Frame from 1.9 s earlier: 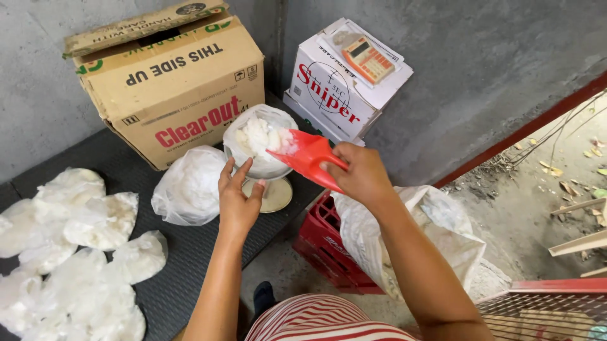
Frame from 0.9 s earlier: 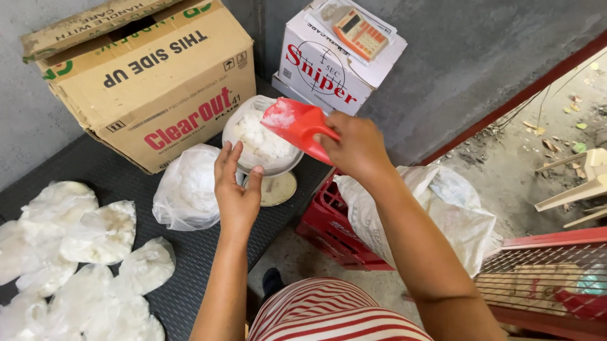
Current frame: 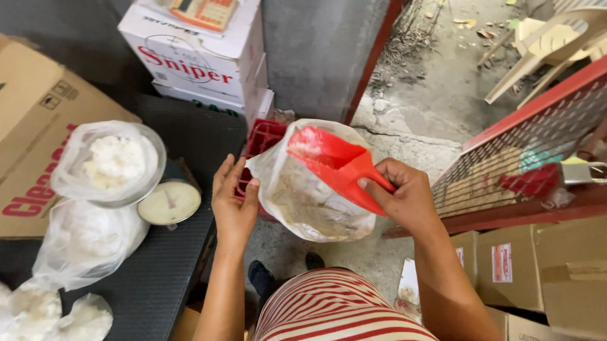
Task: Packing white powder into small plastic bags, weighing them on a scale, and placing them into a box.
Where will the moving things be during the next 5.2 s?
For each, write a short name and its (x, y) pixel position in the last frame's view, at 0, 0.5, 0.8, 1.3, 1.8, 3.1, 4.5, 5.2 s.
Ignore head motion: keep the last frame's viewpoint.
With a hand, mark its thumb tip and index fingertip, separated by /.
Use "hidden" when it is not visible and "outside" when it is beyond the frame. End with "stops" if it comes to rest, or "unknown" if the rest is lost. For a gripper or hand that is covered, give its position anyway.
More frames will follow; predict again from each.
red plastic scoop: (337, 166) (320, 191) (312, 185) (302, 179) (298, 176) (325, 193) (81, 181) (82, 186)
left hand: (255, 180)/(242, 159) (278, 192)/(275, 173) (275, 194)/(276, 173) (273, 193)/(275, 175) (271, 191)/(274, 174) (270, 184)/(265, 165) (108, 221)/(81, 204) (66, 247)/(32, 232)
right hand: (364, 181)/(371, 182) (331, 202)/(334, 198) (324, 195)/(324, 189) (311, 187)/(317, 177) (305, 184)/(309, 175) (344, 207)/(350, 203) (96, 175)/(98, 171) (111, 194)/(118, 184)

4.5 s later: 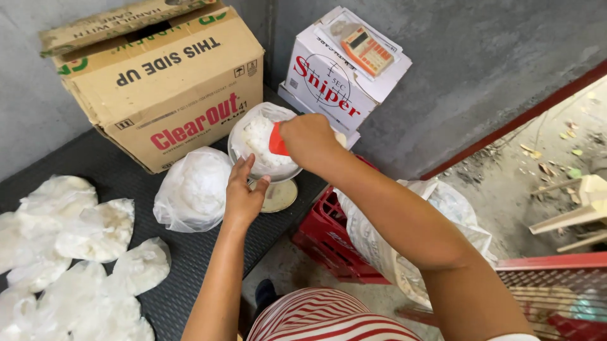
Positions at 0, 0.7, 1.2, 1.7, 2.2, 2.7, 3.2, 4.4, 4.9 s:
red plastic scoop: (279, 139) (298, 145) (384, 191) (486, 238) (450, 240) (421, 215) (401, 194) (424, 210) (387, 217)
left hand: (267, 177)/(252, 154) (248, 183)/(233, 160) (349, 230)/(338, 202) (430, 256)/(424, 229) (427, 248)/(426, 225) (408, 225)/(409, 204) (395, 221)/(405, 199) (396, 221)/(407, 198) (393, 226)/(404, 202)
right hand: (292, 140)/(294, 138) (319, 161)/(327, 157) (403, 204)/(405, 207) (506, 256)/(507, 259) (461, 253)/(466, 250) (406, 229)/(406, 225) (394, 211)/(393, 207) (422, 223)/(424, 218) (394, 229)/(394, 226)

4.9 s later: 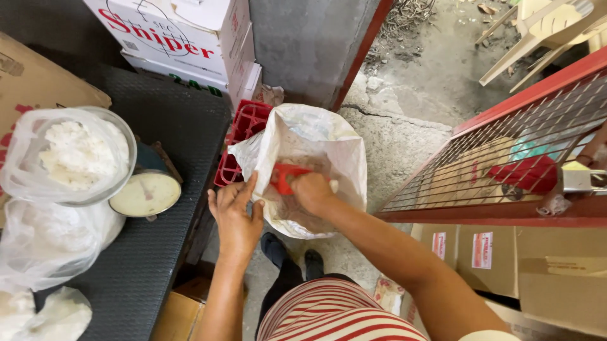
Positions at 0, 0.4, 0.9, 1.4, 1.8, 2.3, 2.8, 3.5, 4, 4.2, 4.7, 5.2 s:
red plastic scoop: (286, 177) (288, 171) (282, 176) (293, 183) (315, 199) (261, 214) (68, 207) (30, 176) (11, 181) (17, 177) (100, 181) (282, 169)
left hand: (261, 205)/(257, 175) (259, 201)/(251, 176) (257, 203)/(251, 179) (256, 208)/(250, 187) (260, 228)/(248, 206) (190, 252)/(165, 232) (39, 272)/(1, 253) (42, 236)/(19, 217) (26, 247)/outside (11, 259)/outside (15, 268)/outside (145, 228)/(129, 202)
right hand: (299, 186)/(298, 183) (298, 180)/(299, 179) (284, 184)/(289, 175) (302, 192)/(307, 186) (333, 212)/(342, 210) (289, 221)/(296, 218) (92, 209)/(100, 190) (56, 203)/(58, 201) (33, 177)/(38, 174) (40, 170)/(44, 168) (130, 195)/(138, 194) (305, 197)/(312, 203)

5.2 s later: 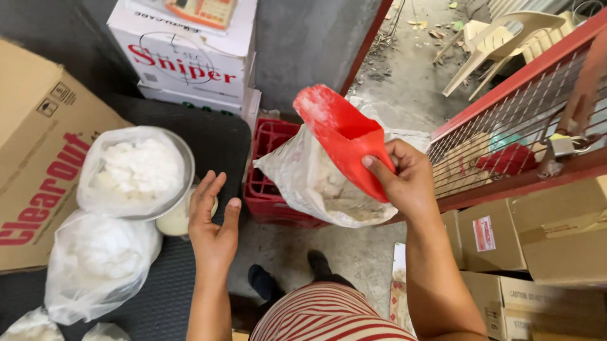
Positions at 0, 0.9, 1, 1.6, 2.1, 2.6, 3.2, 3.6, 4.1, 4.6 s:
red plastic scoop: (346, 138) (312, 155) (314, 145) (312, 148) (301, 166) (300, 173) (320, 175) (356, 178) (311, 181) (167, 181)
left hand: (234, 200)/(222, 176) (317, 200)/(309, 181) (318, 202)/(306, 183) (314, 197)/(305, 180) (312, 193)/(303, 175) (312, 191)/(305, 175) (313, 192)/(304, 174) (320, 183)/(308, 163) (261, 213)/(238, 197) (150, 244)/(111, 231)
right hand: (368, 159)/(375, 162) (325, 161)/(324, 158) (320, 155)/(318, 151) (318, 158)/(318, 158) (312, 168)/(309, 165) (307, 180)/(307, 171) (328, 180)/(332, 174) (374, 184)/(381, 180) (339, 182)/(345, 179) (193, 183)/(199, 164)

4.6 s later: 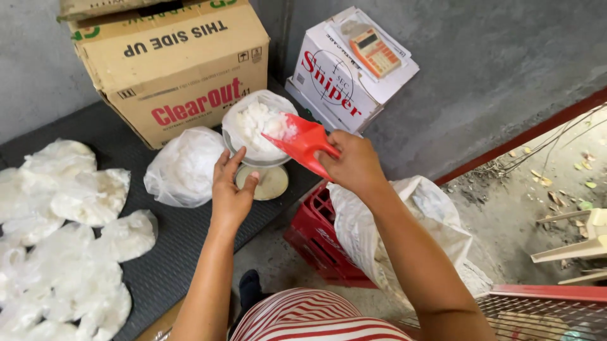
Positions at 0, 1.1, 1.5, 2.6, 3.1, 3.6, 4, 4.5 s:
red plastic scoop: (303, 142) (303, 145) (370, 184) (421, 240) (399, 235) (408, 241) (408, 226) (394, 232)
left hand: (255, 174)/(243, 148) (238, 164)/(226, 138) (304, 206)/(296, 177) (382, 236)/(381, 212) (374, 191)/(366, 189) (391, 197)/(387, 192) (389, 210)/(385, 201) (391, 215)/(389, 205)
right hand: (318, 155)/(330, 146) (315, 158)/(321, 163) (383, 199)/(384, 203) (426, 256)/(435, 250) (402, 252)/(409, 246) (414, 254)/(418, 250) (416, 241)/(418, 238) (404, 239)/(406, 239)

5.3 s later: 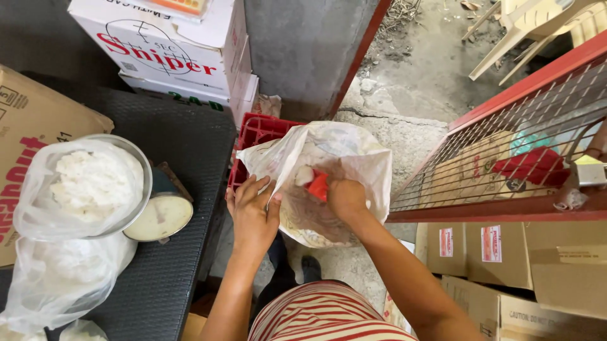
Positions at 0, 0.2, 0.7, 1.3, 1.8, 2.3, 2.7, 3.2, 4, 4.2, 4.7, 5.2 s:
red plastic scoop: (318, 186) (313, 187) (310, 186) (339, 206) (340, 226) (175, 230) (62, 221) (55, 222) (16, 222) (41, 220) (170, 242) (359, 212)
left hand: (279, 197)/(274, 184) (282, 196)/(277, 184) (283, 196)/(278, 184) (273, 205)/(257, 183) (249, 251)/(225, 232) (109, 280)/(71, 270) (79, 259)/(50, 244) (64, 264)/(37, 245) (53, 274)/(19, 254) (51, 284)/(9, 265) (139, 314)/(87, 304) (293, 287)/(266, 261)
right hand: (332, 192)/(332, 188) (323, 195)/(326, 188) (319, 192)/(324, 184) (356, 212)/(360, 208) (362, 229)/(367, 222) (203, 228)/(216, 210) (76, 222)/(74, 202) (72, 215)/(70, 210) (47, 224)/(50, 215) (76, 228)/(87, 212) (205, 248)/(215, 247) (383, 221)/(386, 222)

